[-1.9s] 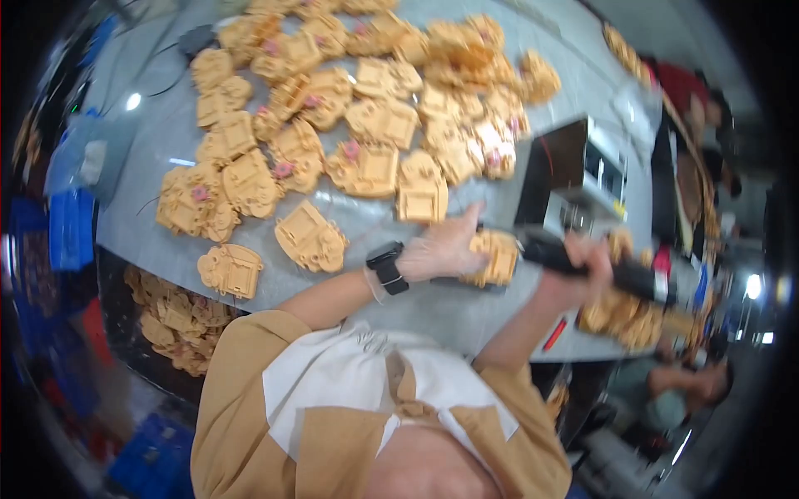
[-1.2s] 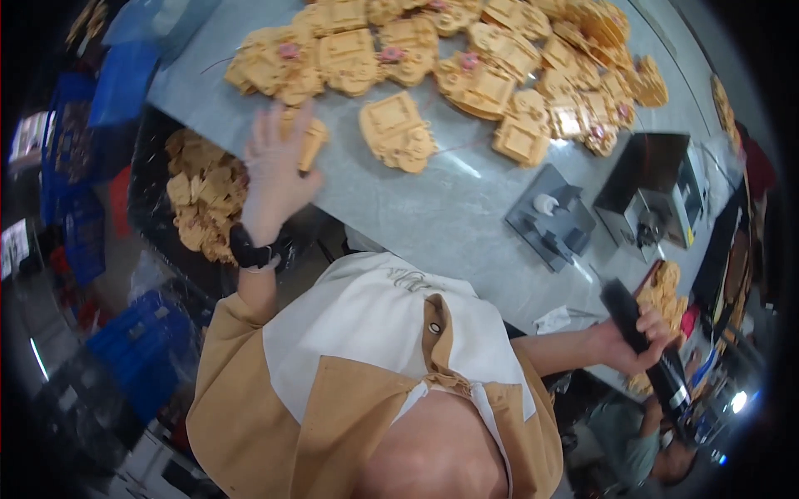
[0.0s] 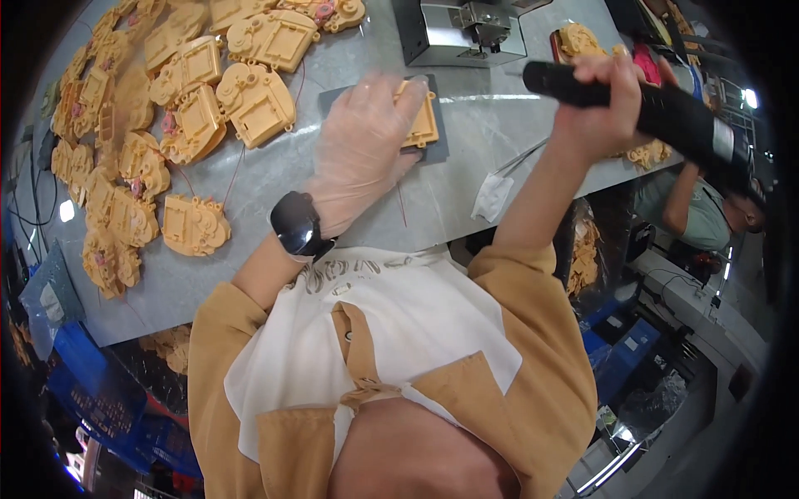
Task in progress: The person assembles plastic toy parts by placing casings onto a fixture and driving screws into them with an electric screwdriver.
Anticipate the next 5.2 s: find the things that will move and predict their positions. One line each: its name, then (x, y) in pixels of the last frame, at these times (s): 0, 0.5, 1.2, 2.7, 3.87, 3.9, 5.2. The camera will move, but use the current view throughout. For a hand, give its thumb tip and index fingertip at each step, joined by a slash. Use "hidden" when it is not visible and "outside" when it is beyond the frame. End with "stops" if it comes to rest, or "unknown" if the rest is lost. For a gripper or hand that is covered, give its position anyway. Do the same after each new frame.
black electric screwdriver: (643, 110) (602, 130) (512, 154) (444, 184) (637, 111) (643, 94) (415, 45)
tan plastic toy casing: (402, 115) (366, 129) hidden (335, 138) (345, 134) (350, 133) (302, 132)
left hand: (413, 155)/(430, 78) (382, 165)/(359, 84) unknown
right hand: (620, 60)/(654, 55) (565, 96)/(617, 65) (446, 123)/(523, 86) (400, 171)/(438, 88) (594, 73)/(629, 67) (614, 44)/(624, 58) (338, 40)/outside

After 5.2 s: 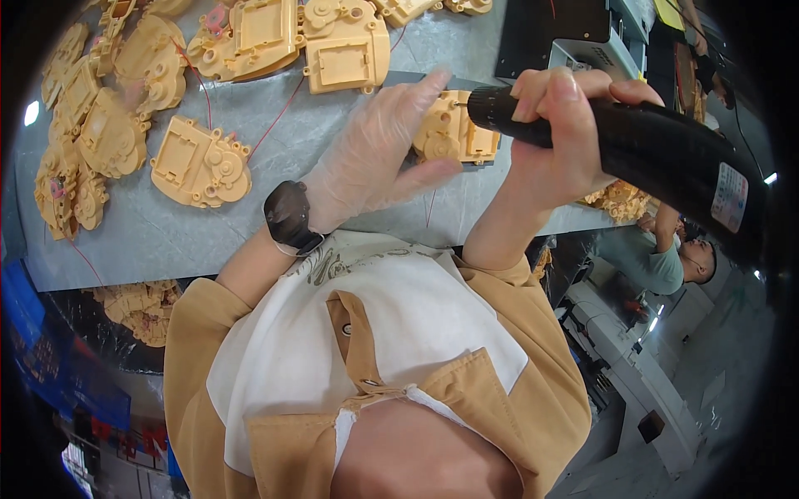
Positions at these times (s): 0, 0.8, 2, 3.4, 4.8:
black electric screwdriver: (618, 137) (643, 265) (607, 274) (668, 205) (625, 232)
tan plastic toy casing: (456, 126) (112, 278) hidden hidden hidden
tan plastic toy casing: (201, 163) (201, 163) (481, 146) (473, 136) (481, 131)
left hand: (443, 159)/(445, 75) (107, 310)/(99, 274) (451, 178)/(532, 131) (436, 177)/(514, 110) (459, 178)/(476, 99)
right hand: (562, 75)/(625, 77) (667, 273)/(683, 258) (625, 269)/(641, 252) (672, 165)/(692, 173) (592, 183)/(640, 190)

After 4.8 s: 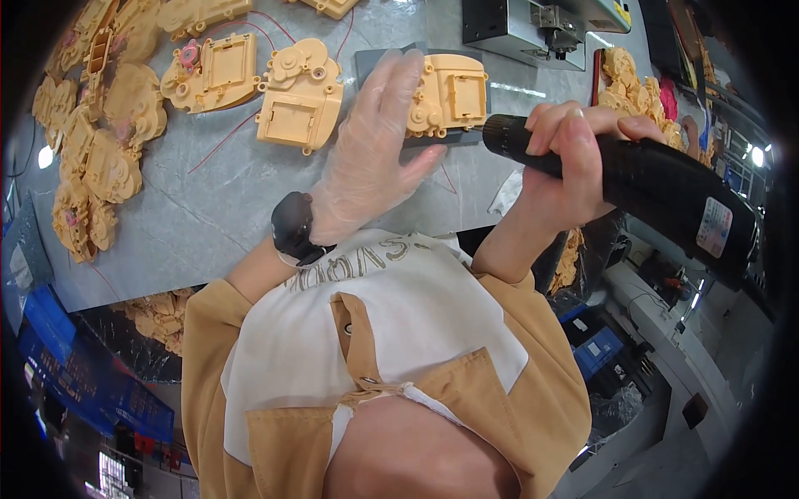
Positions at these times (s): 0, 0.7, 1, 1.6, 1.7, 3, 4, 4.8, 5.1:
black electric screwdriver: (624, 172) (681, 130) (675, 120) (608, 207) (597, 196) (677, 118) (687, 98) (644, 98) (626, 47)
left hand: (436, 152)/(425, 63) (418, 139)/(426, 64) (417, 140)/(425, 61) (421, 144)/(408, 66) (418, 144)/(417, 73) (419, 142)/(418, 73) unknown
right hand: (565, 117)/(632, 117) (672, 75)/(695, 86) (651, 67)/(685, 72) (556, 160)/(647, 122) (541, 145)/(615, 102) (641, 68)/(678, 68) (655, 43)/(696, 63) (590, 30)/(637, 12) outside

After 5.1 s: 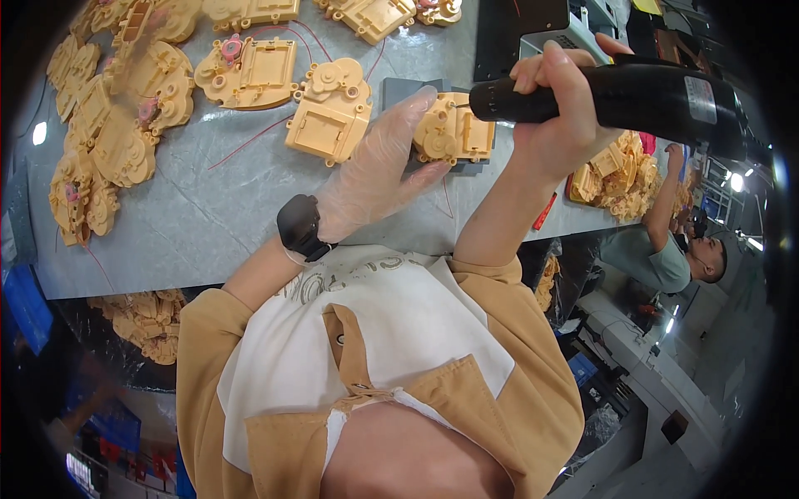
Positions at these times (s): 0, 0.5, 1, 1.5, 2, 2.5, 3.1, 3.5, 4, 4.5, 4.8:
black electric screwdriver: (614, 97) (608, 91) (599, 86) (642, 274) (620, 226) (615, 255) (614, 242) (662, 173) (636, 180) (605, 228) (605, 217)
tan plastic toy casing: (330, 110) (330, 110) (330, 110) (330, 110) (330, 110) (406, 118) (463, 132) (443, 139) (436, 138) stops
left hand: (440, 166)/(433, 96) (439, 165)/(434, 96) (442, 164)/(435, 93) (447, 140)/(429, 84) (171, 293)/(133, 246) (389, 149)/(385, 94) (463, 135)/(482, 80) (429, 171)/(474, 113) (415, 180)/(430, 106) (424, 186)/(435, 112) (426, 186)/(447, 129)
right hand: (558, 53)/(601, 33) (549, 48)/(591, 33) (525, 41)/(571, 37) (669, 286)/(698, 279) (635, 220)/(659, 203) (623, 244)/(647, 229) (621, 231)/(642, 212) (654, 129)/(680, 142) (622, 145)/(653, 134) (590, 208)/(639, 175) (584, 189)/(630, 161)

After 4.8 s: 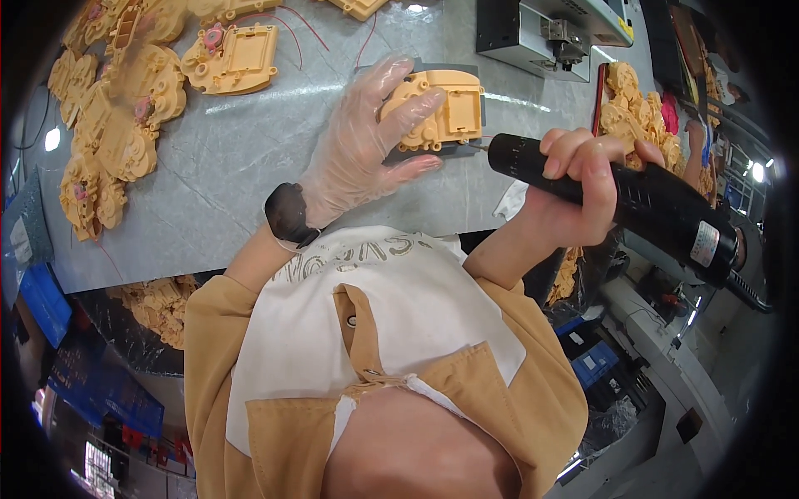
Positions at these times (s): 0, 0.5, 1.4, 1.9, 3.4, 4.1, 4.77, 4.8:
black electric screwdriver: (622, 193) (620, 190) (612, 189) (600, 176) (575, 234) (550, 207) (684, 143) (682, 131)
left hand: (429, 162)/(444, 100) (449, 161)/(465, 132) (420, 155)/(450, 79) (421, 140)/(447, 77) (422, 157)/(431, 76) (412, 151)/(433, 76) (425, 155)/(432, 83) (425, 155)/(432, 83)
right hand: (596, 159)/(648, 130) (595, 154)/(646, 129) (551, 137)/(610, 122) (540, 133)/(625, 101) (529, 201)/(633, 167) (492, 172)/(574, 141) (663, 100)/(686, 114) (669, 80)/(698, 99)

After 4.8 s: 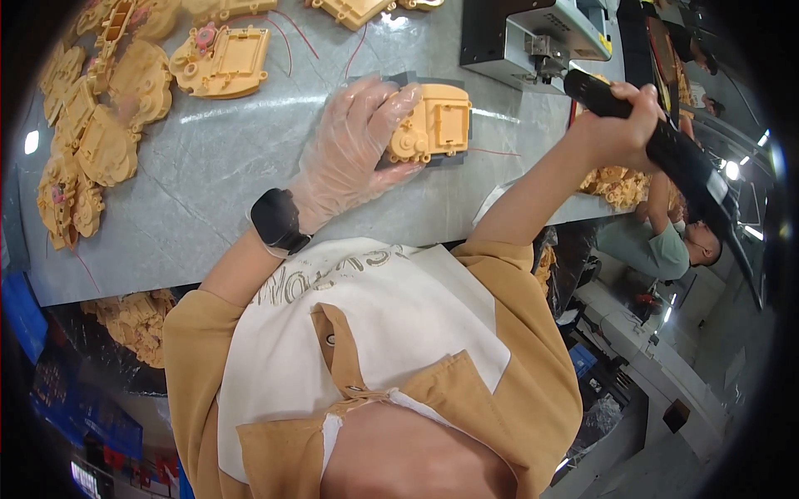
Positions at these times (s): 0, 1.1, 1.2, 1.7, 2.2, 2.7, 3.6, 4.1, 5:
black electric screwdriver: (658, 137) (601, 215) (596, 214) (601, 213) (621, 227) (598, 196) (565, 234) (739, 137) (594, 219)
left hand: (408, 165)/(420, 94) (167, 487)/outside outside (393, 274)/(406, 235) (456, 266)/(465, 234) (404, 138)/(410, 111) (467, 108)/(482, 98) (453, 133)/(467, 118) (375, 166)/(385, 148)
right hand: (646, 90)/(674, 107) (583, 180)/(607, 186) (579, 176)/(602, 181) (580, 176)/(609, 180) (620, 196)/(641, 187) (637, 201)/(673, 162) outside unknown

